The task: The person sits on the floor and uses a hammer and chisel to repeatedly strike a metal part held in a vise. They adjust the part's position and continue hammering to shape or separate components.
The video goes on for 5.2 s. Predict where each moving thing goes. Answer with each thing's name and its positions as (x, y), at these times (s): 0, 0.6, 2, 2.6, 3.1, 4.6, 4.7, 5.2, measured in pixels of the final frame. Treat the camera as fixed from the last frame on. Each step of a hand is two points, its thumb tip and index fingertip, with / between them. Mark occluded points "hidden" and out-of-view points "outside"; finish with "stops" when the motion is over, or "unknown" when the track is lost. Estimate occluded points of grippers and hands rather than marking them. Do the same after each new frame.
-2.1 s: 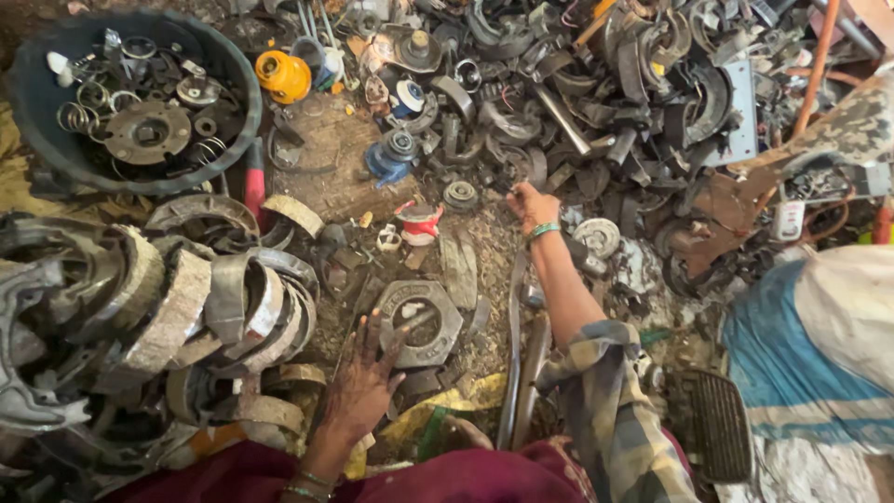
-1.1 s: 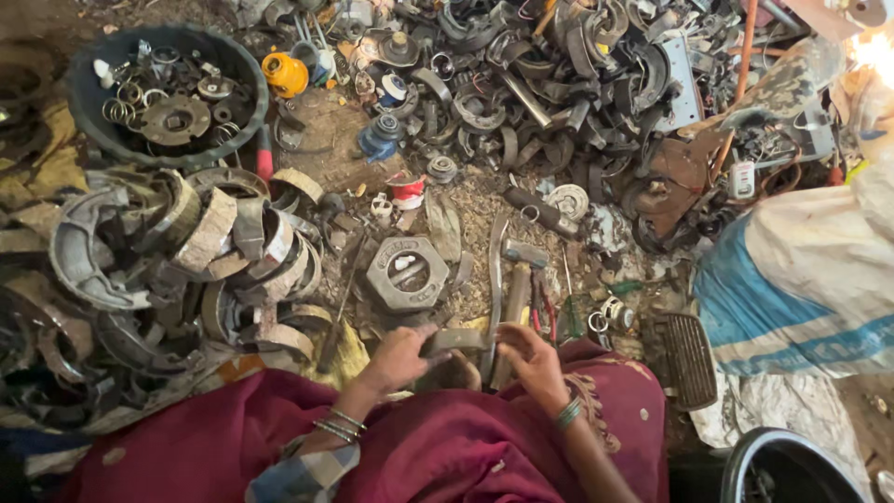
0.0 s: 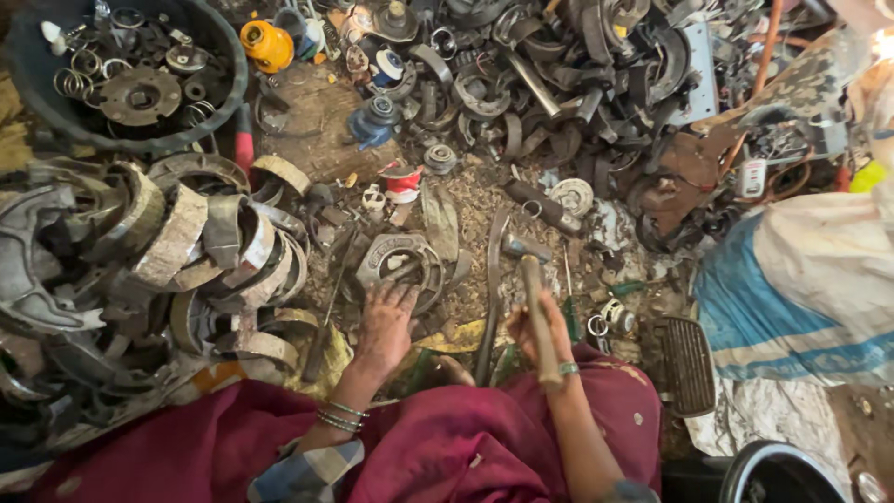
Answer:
wooden-handled sledge hammer: (534, 291) (540, 290) (519, 281) (478, 292) (738, 294) (801, 322) (724, 302) (543, 281)
curved dark metal brake shoe: (411, 277) (406, 274) (406, 265) (404, 269) (407, 264) stops
left hand: (415, 320)/(415, 287) (405, 309)/(412, 285) (413, 305)/(412, 283) (406, 300)/(410, 284) (414, 302)/(416, 285) (413, 299)/(414, 284) (416, 300)/(415, 281) (407, 307)/(411, 279)
right hand: (543, 298)/(523, 305) (516, 313)/(530, 299) (502, 314)/(520, 300) (467, 320)/(485, 295) (565, 277)/(582, 263) (650, 288)/(670, 285) (575, 284)/(589, 274) (518, 311)/(533, 295)

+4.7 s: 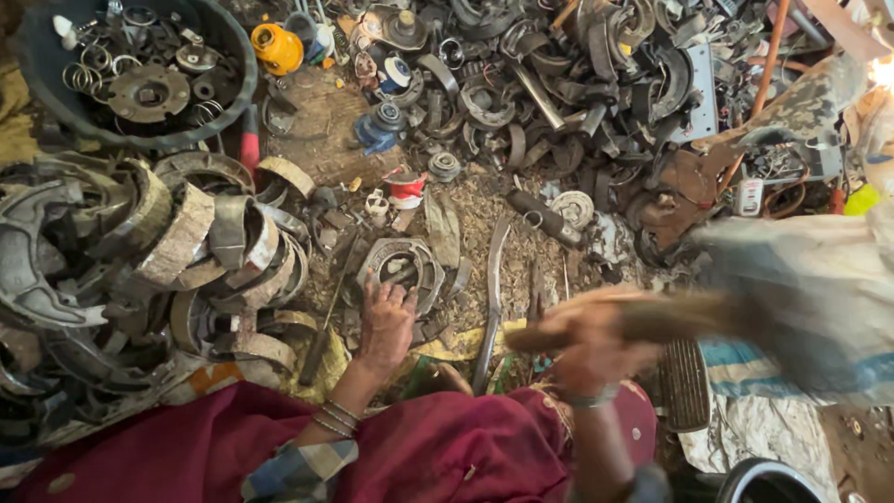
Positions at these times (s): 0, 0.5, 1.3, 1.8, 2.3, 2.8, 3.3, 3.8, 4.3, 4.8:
wooden-handled sledge hammer: (712, 316) (539, 294) (536, 297) (478, 311) (595, 293) (477, 315) (677, 308) (463, 314) (622, 293) (536, 284)
left hand: (414, 312)/(413, 293) (405, 319)/(410, 291) (414, 311)/(415, 287) (413, 311)/(415, 284) (422, 305)/(412, 287) (415, 300)/(408, 285) (410, 298)/(415, 280) (402, 292)/(405, 283) (421, 303)/(416, 288) (412, 291)/(410, 280)
right hand: (571, 297)/(584, 287) (515, 323)/(530, 308) (513, 326)/(529, 306) (470, 349)/(482, 335) (549, 317)/(567, 303) (477, 348)/(491, 330) (594, 311)/(610, 301) (469, 355)/(484, 342) (553, 305)/(559, 302) (516, 311)/(525, 307)

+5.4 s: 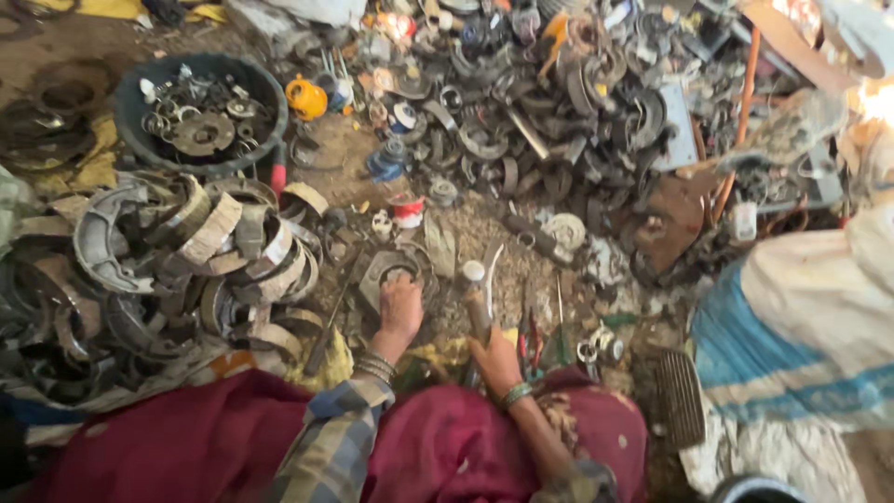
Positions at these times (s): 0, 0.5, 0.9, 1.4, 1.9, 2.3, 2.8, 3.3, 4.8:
wooden-handled sledge hammer: (478, 307) (591, 284) (485, 297) (594, 300) (527, 298) (526, 313) (548, 328) (540, 324) (540, 327)
curved dark metal brake shoe: (409, 264) (415, 265) (418, 262) (419, 268) (409, 269) (432, 273) stops
left hand: (416, 295)/(418, 288) (421, 299)/(424, 284) (420, 293)/(421, 290) (423, 296)/(427, 291) (408, 302)/(414, 280) (429, 352)/(442, 329) (437, 360)/(429, 348) (440, 385)/(419, 383) (422, 417)/(414, 411)
right hand: (467, 335)/(482, 327) (531, 299)/(540, 295) (480, 332)/(491, 329) (511, 301)/(527, 291) (508, 323)/(517, 324) (511, 323)/(516, 332) (521, 345)/(530, 337) (506, 357)/(513, 363) (541, 341)/(547, 345)

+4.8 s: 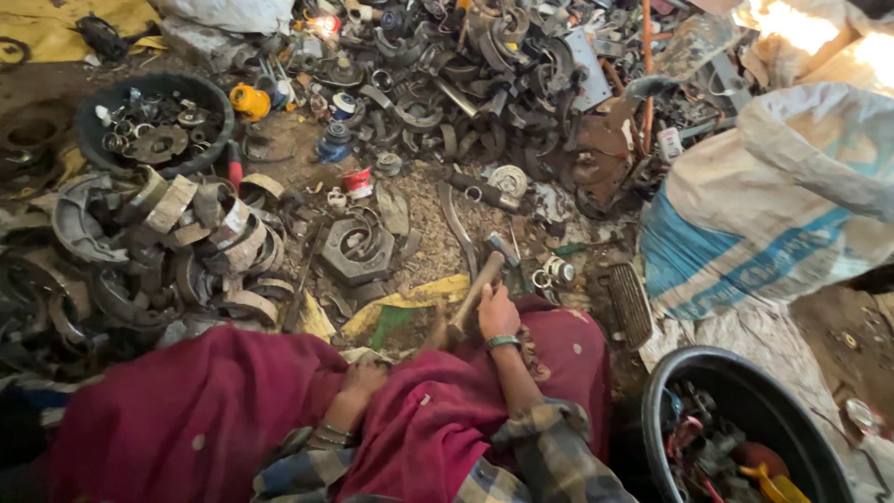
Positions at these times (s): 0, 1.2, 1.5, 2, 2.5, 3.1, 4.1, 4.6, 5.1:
wooden-handled sledge hammer: (486, 277) (482, 273) (480, 274) (488, 282) (440, 244) (462, 221) (413, 273) (422, 278) (421, 278)
curved dark metal brake shoe: (366, 231) (366, 231) (364, 232) (366, 242) (364, 240) (357, 242) (355, 250) (358, 245) (376, 258)
left hand: (393, 375)/(385, 374) (374, 277)/(364, 266) (383, 256)/(361, 241) (376, 277)/(365, 258) (371, 278)/(368, 272) (373, 277)/(367, 264) (360, 277)/(360, 267) (365, 268)/(345, 257) (368, 240)/(350, 228)
right hand: (488, 287)/(496, 293) (499, 259)/(472, 264) (492, 256)/(476, 266) (489, 264)/(485, 266) (424, 275)/(434, 263) (438, 249)/(450, 240) (408, 299)/(417, 287) (416, 302)/(421, 300) (417, 302)/(421, 298)

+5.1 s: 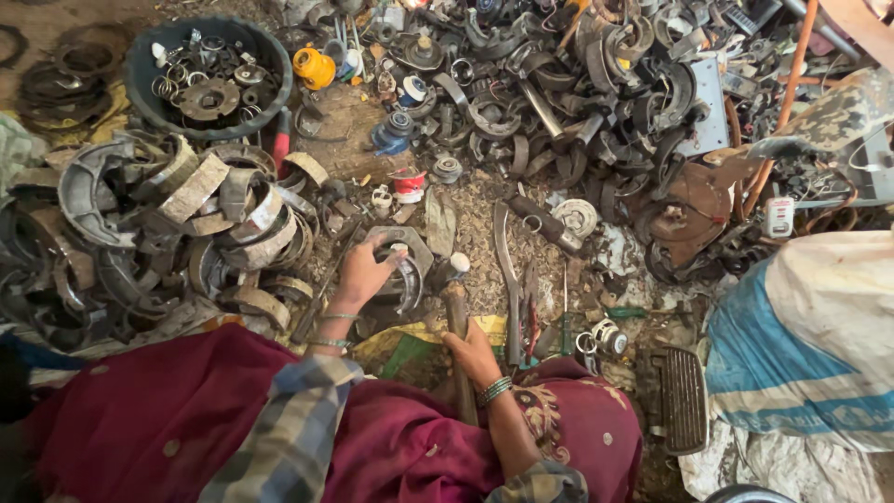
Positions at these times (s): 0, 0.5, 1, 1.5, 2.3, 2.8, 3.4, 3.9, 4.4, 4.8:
wooden-handled sledge hammer: (455, 307) (454, 307) (454, 308) (456, 304) (499, 251) (484, 257) (465, 274) (467, 274) (523, 256) (459, 286)
curved dark metal brake shoe: (407, 284) (399, 263) (398, 261) (399, 255) stops
left hand: (405, 253)/(389, 233) (422, 285)/(406, 254) (428, 280)/(405, 243) (422, 266)/(411, 242) (418, 262)/(406, 233) (417, 261)/(405, 231) (415, 263)/(403, 238) stops
right hand: (444, 334)/(450, 329) (442, 334)/(450, 331) (441, 332)/(449, 329) (446, 325)/(449, 329) (475, 285)/(486, 282) (467, 292)/(481, 275) (448, 297)/(462, 302) (452, 295)/(468, 288) (490, 279)/(509, 263) (451, 312)/(463, 316)

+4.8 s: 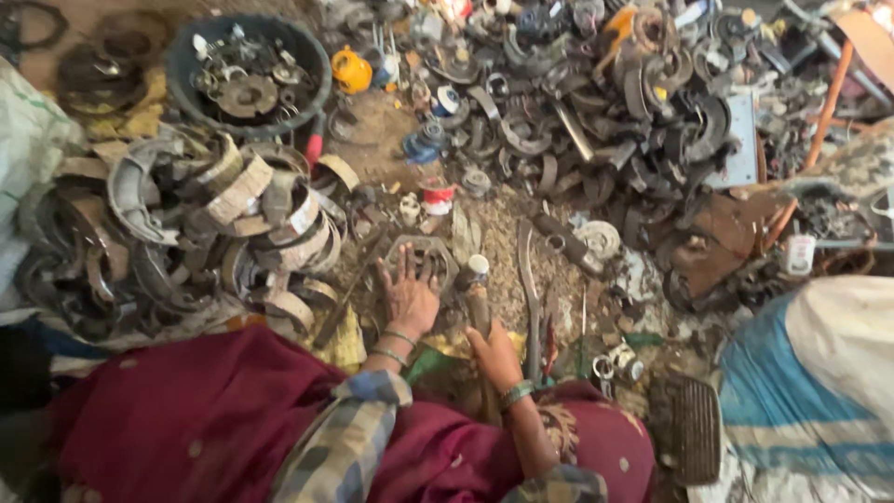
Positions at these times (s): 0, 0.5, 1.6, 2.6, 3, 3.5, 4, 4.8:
wooden-handled sledge hammer: (478, 305) (470, 310) (483, 312) (488, 317) (480, 313) (559, 312) (510, 304) (528, 290)
left hand: (435, 282)/(427, 255) (402, 313)/(410, 290) (419, 307)/(419, 287) (416, 301)/(417, 298) (415, 310)/(410, 303) (416, 305)/(414, 300) (415, 308)/(414, 305) (413, 314)/(408, 307)
right hand: (469, 330)/(479, 335) (461, 333)/(470, 339) (472, 342)/(484, 327) (474, 343)/(483, 333) (470, 339)/(481, 328) (526, 331)/(536, 324) (495, 329)/(501, 328) (509, 322)/(517, 320)

